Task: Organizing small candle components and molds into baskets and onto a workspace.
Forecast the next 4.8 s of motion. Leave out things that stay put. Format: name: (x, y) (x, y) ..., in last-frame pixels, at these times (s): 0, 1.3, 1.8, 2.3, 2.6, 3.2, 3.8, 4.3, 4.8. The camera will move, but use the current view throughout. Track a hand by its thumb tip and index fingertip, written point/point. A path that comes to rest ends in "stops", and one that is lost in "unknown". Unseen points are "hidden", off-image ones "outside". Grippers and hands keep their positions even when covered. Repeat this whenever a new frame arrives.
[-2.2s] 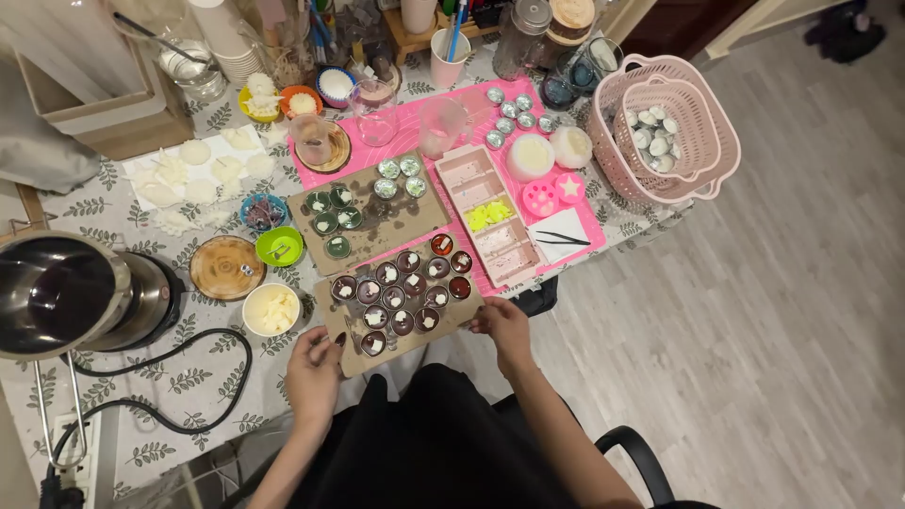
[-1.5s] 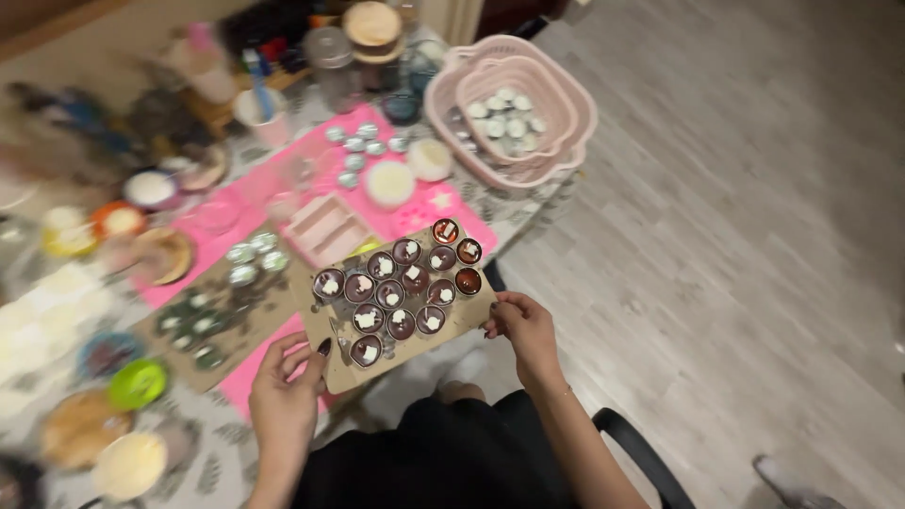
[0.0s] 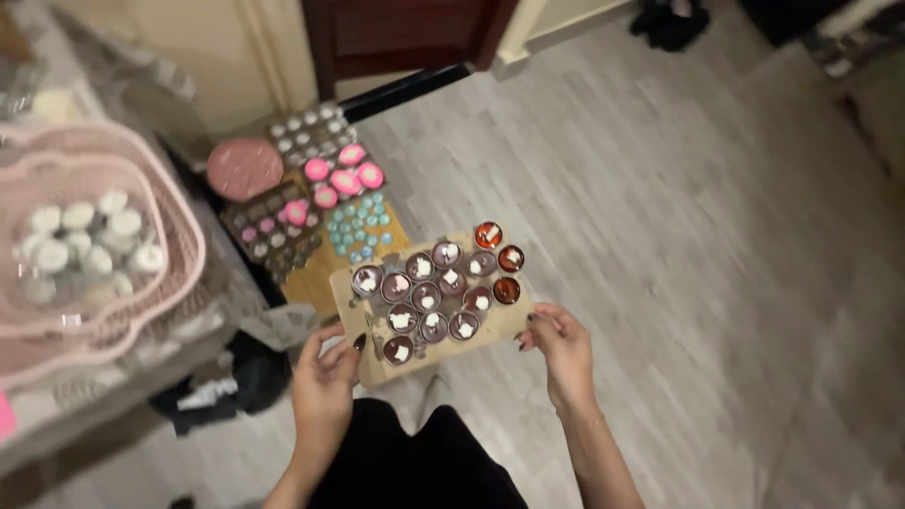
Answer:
wax-stained cardboard sheet: (433, 305) (303, 325) (303, 326) (309, 319) (304, 312) (311, 312) stops
batch of dark red tealight candles: (436, 293) (298, 316) (298, 319) (305, 313) (301, 306) (311, 306) (309, 314) (308, 316) (307, 308)
left hand: (355, 350)/(348, 330) (273, 367)/(263, 364) (274, 364)/(266, 363) (284, 360)/(278, 358) (282, 353)/(281, 347) (289, 366)/(284, 362) (287, 359)/(290, 357) (284, 358)/(290, 358) (297, 356)/(297, 357)
right hand: (537, 320)/(530, 309) (351, 299)/(347, 296) (348, 300)/(347, 296) (357, 294)/(360, 292) (350, 287)/(358, 285) (352, 283)/(361, 284) (347, 281)/(357, 291) (353, 278)/(361, 283) (354, 286)/(355, 287)

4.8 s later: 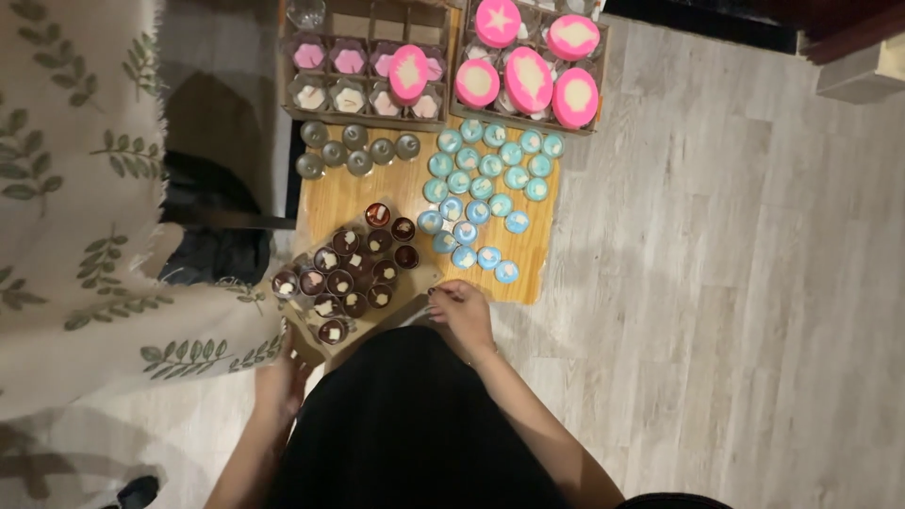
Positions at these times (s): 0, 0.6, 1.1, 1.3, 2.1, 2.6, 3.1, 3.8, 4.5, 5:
batch of dark red tealight candles: (348, 270) (334, 277) (329, 275) (331, 266) (344, 265) (346, 255) (347, 260) (351, 253) (354, 243) (355, 237)
left hand: (288, 330)/(290, 323) (308, 357)/(322, 345) (311, 360)/(328, 346) (314, 353)/(336, 341) (291, 347)/(321, 324) (294, 341)/(326, 325) (282, 343)/(325, 325) (299, 339)/(327, 332) stops
right hand: (436, 294)/(435, 292) (400, 298)/(403, 280) (356, 352)/(386, 313) (339, 358)/(380, 308) (315, 368)/(286, 342) (319, 358)/(292, 340) (290, 334)/(281, 314) (310, 316)/(290, 307) (315, 309)/(296, 299) (315, 300)/(301, 289)

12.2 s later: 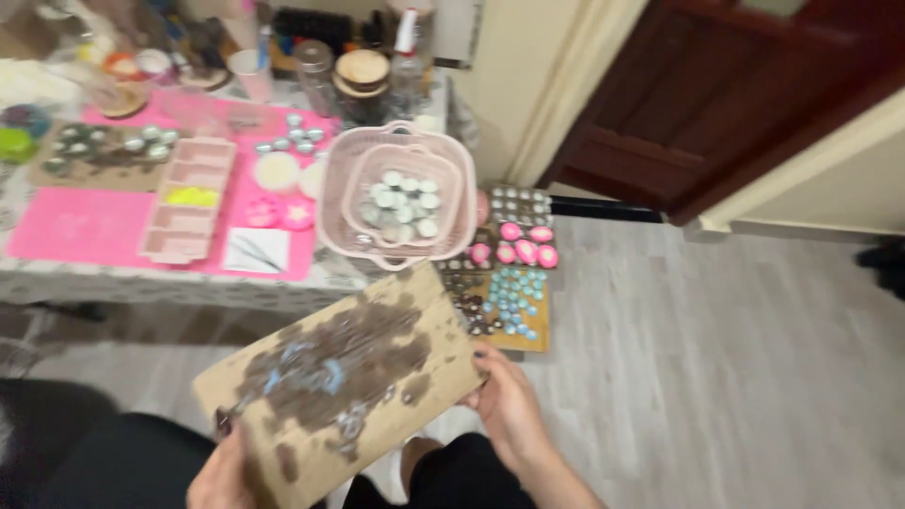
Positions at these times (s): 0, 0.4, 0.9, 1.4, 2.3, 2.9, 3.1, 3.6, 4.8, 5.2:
wax-stained cardboard sheet: (339, 382) (164, 311) (13, 242) (47, 226) (40, 218) (36, 212) (37, 212) (27, 204) (20, 194) (31, 195)
left hand: (225, 414)/(257, 394) (69, 346)/(119, 326) outside outside outside/(3, 233) outside outside outside outside outside
right hand: (479, 358)/(460, 343) (308, 271)/(292, 266) (128, 228)/(117, 227) (150, 250)/(165, 258) (122, 252)/(169, 252) (115, 255)/(165, 253) (121, 252)/(172, 254) (118, 238)/(165, 246) (119, 222)/(147, 224) (202, 214)/(224, 215)

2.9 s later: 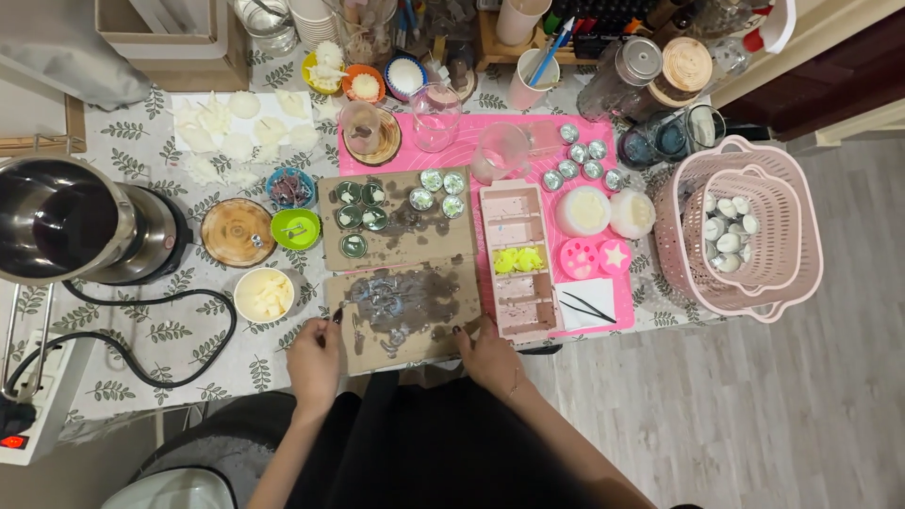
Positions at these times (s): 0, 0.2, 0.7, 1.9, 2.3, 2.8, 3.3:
wax-stained cardboard sheet: (404, 314) (405, 314) (402, 311) (411, 308) (423, 308) stops
small pink basket of tealight cups: (744, 230) (744, 230) (744, 230) (744, 230) (744, 230) (744, 230) (729, 250)
left hand: (334, 324)/(332, 329) (333, 324)/(329, 327) (332, 325)/(327, 320) (353, 341)/(326, 315) (397, 323)/(354, 287) (421, 331)/(411, 311) (513, 313)/(504, 286)
right hand: (460, 335)/(485, 318) (462, 330)/(488, 317) (462, 319)/(480, 310) (485, 313)/(485, 300) (579, 303)/(577, 291) (552, 291)/(544, 286) (772, 267)/(765, 273)

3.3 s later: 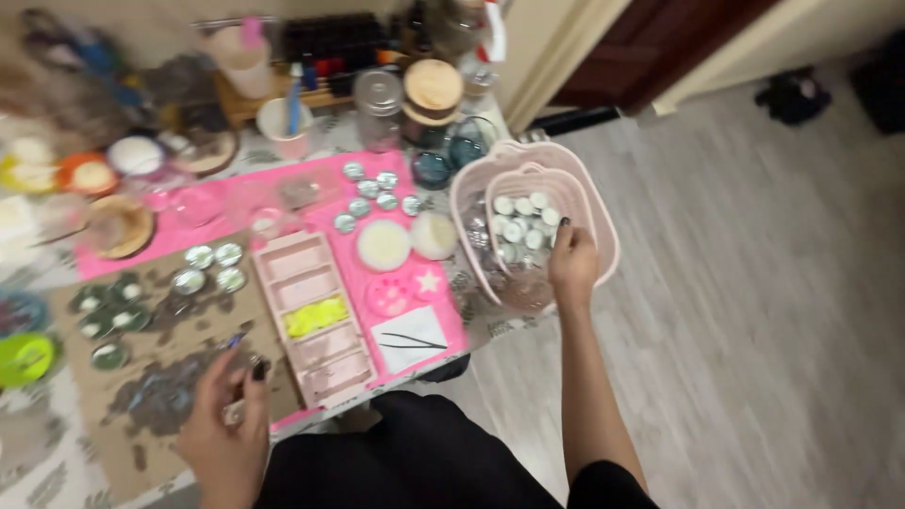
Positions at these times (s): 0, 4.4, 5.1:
large pink perforated basket: (534, 226) outside outside
small pink basket of tealight cups: (537, 222) (249, 289) (249, 289)
left hand: (257, 374)/(234, 349) outside unknown
right hand: (562, 228)/(565, 234) outside (167, 329)/(171, 330)

